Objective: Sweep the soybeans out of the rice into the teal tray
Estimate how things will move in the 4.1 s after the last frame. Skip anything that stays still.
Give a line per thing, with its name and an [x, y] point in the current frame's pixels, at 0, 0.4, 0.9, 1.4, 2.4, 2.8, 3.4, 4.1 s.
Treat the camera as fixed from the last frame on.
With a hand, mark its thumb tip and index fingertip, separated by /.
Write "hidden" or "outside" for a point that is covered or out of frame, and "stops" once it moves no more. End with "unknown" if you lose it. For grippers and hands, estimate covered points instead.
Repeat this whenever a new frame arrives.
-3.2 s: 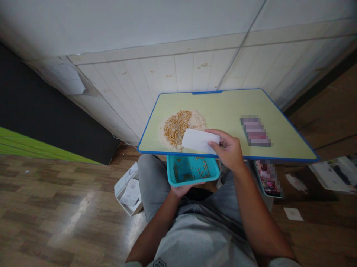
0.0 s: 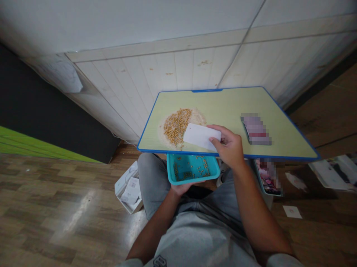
white plastic scraper card: [202, 136] [203, 135] [202, 135] [203, 134] [196, 143] [195, 143] [206, 131] [210, 127]
right hand: [210, 138]/[206, 127] [210, 137]/[206, 126] [209, 137]/[207, 125] [211, 136]/[208, 125] [204, 143]/[200, 132] [203, 144]/[198, 132] [213, 134]/[212, 122] [217, 131]/[215, 119]

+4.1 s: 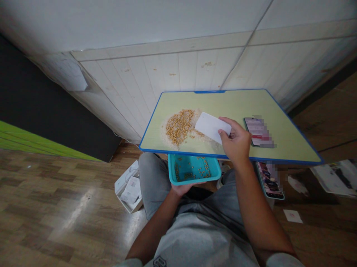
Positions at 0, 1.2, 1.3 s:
white plastic scraper card: [213, 128] [206, 133] [205, 133]
right hand: [220, 132]/[218, 120] [214, 136]/[211, 124] [213, 136]/[210, 125]

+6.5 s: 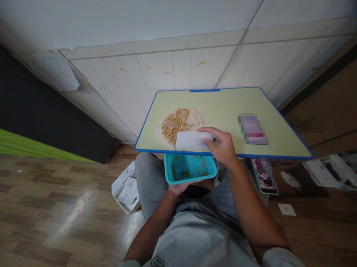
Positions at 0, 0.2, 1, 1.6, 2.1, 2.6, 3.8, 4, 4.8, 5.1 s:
white plastic scraper card: [194, 142] [194, 141] [189, 143] [186, 140] [213, 122] [217, 124] [203, 133] [201, 134] [194, 141] [189, 142]
right hand: [201, 139]/[197, 133] [202, 138]/[197, 132] [196, 142]/[191, 134] [193, 139]/[187, 131] [219, 126]/[222, 116] [224, 128]/[225, 116] [211, 135]/[208, 124] [209, 137]/[205, 127] [203, 141]/[198, 133] [197, 141]/[191, 134]

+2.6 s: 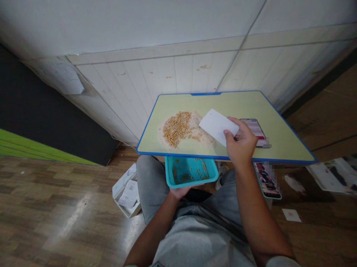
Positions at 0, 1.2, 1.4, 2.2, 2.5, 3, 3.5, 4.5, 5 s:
white plastic scraper card: [219, 127] [205, 136] [203, 137] [196, 144] [191, 145] [191, 143] [199, 136] [187, 146] [194, 142]
right hand: [225, 131]/[227, 119] [213, 138]/[209, 128] [211, 140]/[206, 130] [204, 144]/[199, 136] [198, 144]/[192, 137] [199, 142]/[193, 135] [207, 138]/[204, 129] [194, 145]/[187, 139] [202, 144]/[197, 134]

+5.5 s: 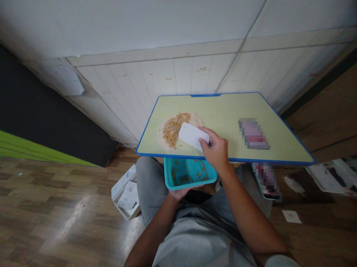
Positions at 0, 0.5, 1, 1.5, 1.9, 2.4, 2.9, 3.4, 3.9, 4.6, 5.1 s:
white plastic scraper card: [194, 136] [199, 133] [197, 132] [194, 139] [196, 143] [194, 147] [202, 137] [207, 133] [204, 135] [201, 137] [201, 137]
right hand: [201, 140]/[196, 129] [206, 136]/[203, 125] [204, 136]/[200, 125] [201, 140]/[196, 131] [203, 143]/[198, 135] [202, 146]/[197, 139] [208, 139]/[208, 129] [213, 137]/[212, 126] [211, 138]/[208, 127] [209, 140]/[205, 129] [208, 141]/[204, 131]

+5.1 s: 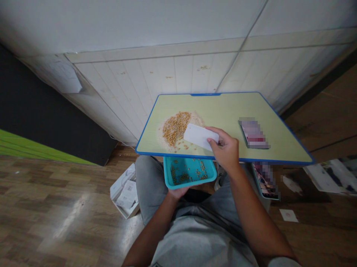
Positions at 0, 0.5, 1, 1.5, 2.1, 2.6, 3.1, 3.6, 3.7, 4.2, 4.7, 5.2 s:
white plastic scraper card: [201, 136] [199, 139] [198, 142] [199, 147] [193, 145] [185, 148] [178, 144] [166, 148] [165, 147] [172, 146] [186, 138] [203, 132]
teal plastic tray: [189, 171] [189, 171] [189, 171] [189, 171] [188, 171] [186, 170] [183, 170] [171, 168] [168, 169] [171, 168] [182, 169] [191, 168]
left hand: [172, 161]/[189, 157] [172, 161]/[188, 157] [171, 163]/[187, 160] [171, 165]/[186, 158] [170, 164]/[187, 159] [169, 164]/[183, 158] [166, 164]/[180, 157] [159, 164]/[170, 155] [159, 164]/[169, 155] [161, 164]/[171, 157] [164, 166]/[179, 159] [171, 163]/[190, 157]
right hand: [208, 140]/[204, 130] [207, 141]/[202, 131] [205, 142]/[201, 134] [206, 145]/[202, 138] [201, 145]/[195, 138] [193, 148]/[186, 141] [185, 145]/[176, 138] [173, 147]/[161, 141] [175, 146]/[163, 140] [180, 146]/[169, 139] [194, 139]/[188, 131] [208, 135]/[209, 124]

